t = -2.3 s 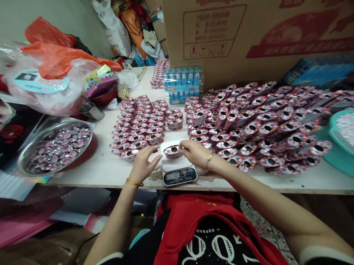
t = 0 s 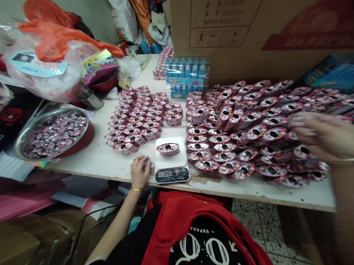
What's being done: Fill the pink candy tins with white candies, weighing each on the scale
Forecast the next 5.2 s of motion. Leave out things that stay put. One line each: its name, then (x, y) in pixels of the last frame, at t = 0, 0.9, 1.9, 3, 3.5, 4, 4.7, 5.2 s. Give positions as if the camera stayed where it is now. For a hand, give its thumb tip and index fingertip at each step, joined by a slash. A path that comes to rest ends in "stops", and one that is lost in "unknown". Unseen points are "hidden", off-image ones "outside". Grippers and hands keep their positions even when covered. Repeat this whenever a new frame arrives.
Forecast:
pink oval candy tin: (168, 149) (168, 149) (169, 146) (173, 106) stops
pink oval candy tin: (199, 116) (199, 116) (199, 116) (199, 116) (198, 115) (168, 151) (164, 152) (164, 152)
handful of white candies: hidden (177, 141) (181, 157) (202, 162) (204, 168) (197, 179) (183, 158) (180, 151)
left hand: (149, 162)/(149, 157) (148, 163)/(149, 160) (168, 150)/(170, 138) (176, 115)/(183, 96) (200, 117)/(202, 104) (166, 156)/(171, 143) (148, 163)/(148, 158) (147, 162)/(148, 159)
right hand: (267, 116)/(265, 121) (174, 136)/(174, 139) (173, 149)/(173, 152) (195, 153)/(191, 156) (197, 157)/(194, 159) (193, 168)/(191, 170) (174, 160)/(177, 159) (165, 150)/(161, 150)

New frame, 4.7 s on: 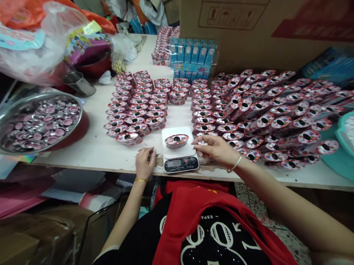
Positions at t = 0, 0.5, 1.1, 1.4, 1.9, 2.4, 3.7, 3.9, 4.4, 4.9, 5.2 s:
pink oval candy tin: (176, 141) (176, 141) (176, 141) (176, 141) (176, 141) (178, 140) (174, 102) stops
pink oval candy tin: (217, 153) (217, 153) (217, 153) (217, 153) (217, 153) (217, 153) (208, 141) (185, 137) (179, 139) stops
handful of white candies: (201, 144) (197, 138) (192, 130) (204, 146) hidden hidden (225, 184) (222, 181) (209, 177) (210, 180) hidden
left hand: (155, 152)/(155, 148) (154, 152)/(154, 149) (155, 153)/(155, 149) (155, 152)/(155, 149) (175, 152)/(167, 133) (180, 143)/(180, 133) (205, 148)/(208, 148) (184, 142)/(186, 142) (170, 149)/(172, 138) (168, 150)/(170, 140) (180, 149)/(181, 138)
right hand: (193, 147)/(192, 146) (176, 138)/(172, 138) (188, 127)/(187, 125) (204, 142)/(203, 141) (191, 159)/(190, 155) (193, 160)/(188, 158) (223, 176)/(219, 174) (218, 173)/(214, 170) (213, 173)/(210, 172) (209, 173)/(209, 177) (198, 150)/(199, 155)

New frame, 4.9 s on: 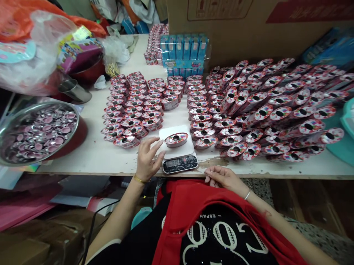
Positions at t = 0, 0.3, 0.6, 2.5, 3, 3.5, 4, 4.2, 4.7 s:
handful of white candies: hidden hidden hidden hidden hidden outside (314, 127) (284, 135) (212, 155)
left hand: (164, 151)/(165, 141) (176, 149)/(177, 138) (168, 148)/(167, 138) (172, 140)/(172, 131) unknown
right hand: (207, 171)/(208, 176) (194, 149)/(195, 154) (173, 136)/(174, 137) unknown

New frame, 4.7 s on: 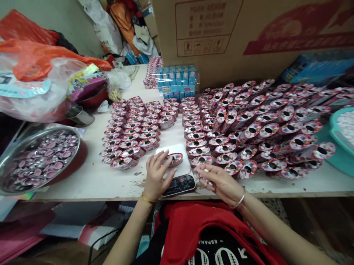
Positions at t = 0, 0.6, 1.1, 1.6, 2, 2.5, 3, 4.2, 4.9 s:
pink oval candy tin: (173, 160) (168, 127) stops
pink oval candy tin: (202, 160) (202, 160) (207, 163) (173, 159) (170, 160) (170, 160) (170, 160) (170, 160) (169, 134)
handful of white candies: (206, 179) (228, 192) (230, 198) (214, 198) (208, 192) hidden hidden (198, 169) (203, 188)
left hand: (173, 170)/(172, 158) (172, 126)/(171, 121) (204, 168)/(205, 167) (172, 164)/(172, 157) (148, 172)/(148, 168) (150, 176)/(150, 173) (149, 176)/(150, 174) (150, 176)/(149, 174) (170, 137)/(170, 130)
right hand: (199, 169)/(197, 173) (221, 176)/(218, 183) (224, 184)/(219, 188) (209, 186)/(204, 187) (199, 181)/(199, 182) (170, 158)/(171, 161) (164, 159)/(166, 155) (196, 165)/(193, 160) (199, 178)/(197, 180)

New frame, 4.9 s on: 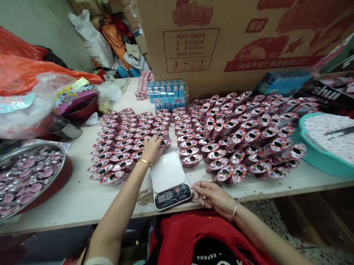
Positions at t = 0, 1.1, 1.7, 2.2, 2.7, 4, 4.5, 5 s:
pink oval candy tin: (191, 160) (169, 170) (172, 172) (172, 172) (171, 173) hidden (173, 170) (173, 170)
left hand: (164, 146)/(164, 139) (170, 177)/(168, 169) (158, 178)/(161, 177) (164, 185)/(162, 171) (170, 181)/(170, 168) unknown
right hand: (196, 186)/(194, 188) (199, 201)/(197, 199) (195, 192)/(196, 195) (195, 175)/(195, 178) (172, 167)/(171, 168) (339, 134)/(342, 136) unknown

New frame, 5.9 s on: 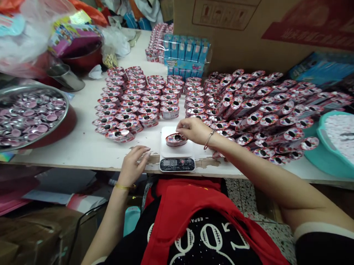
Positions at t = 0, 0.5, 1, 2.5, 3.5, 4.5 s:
pink oval candy tin: (176, 139) (176, 139) (176, 139) (186, 130) hidden hidden
handful of white candies: hidden hidden (196, 130) (208, 171) hidden hidden
left hand: (149, 154)/(152, 150) (151, 153)/(153, 150) (152, 150)/(154, 146) (186, 133)/(187, 133) (174, 141)/(173, 142) (167, 144)/(167, 141)
right hand: (178, 130)/(178, 134) (175, 126)/(174, 131) (194, 121)/(190, 124) (206, 164)/(202, 163) (214, 160)/(212, 164) (194, 133)/(188, 128)

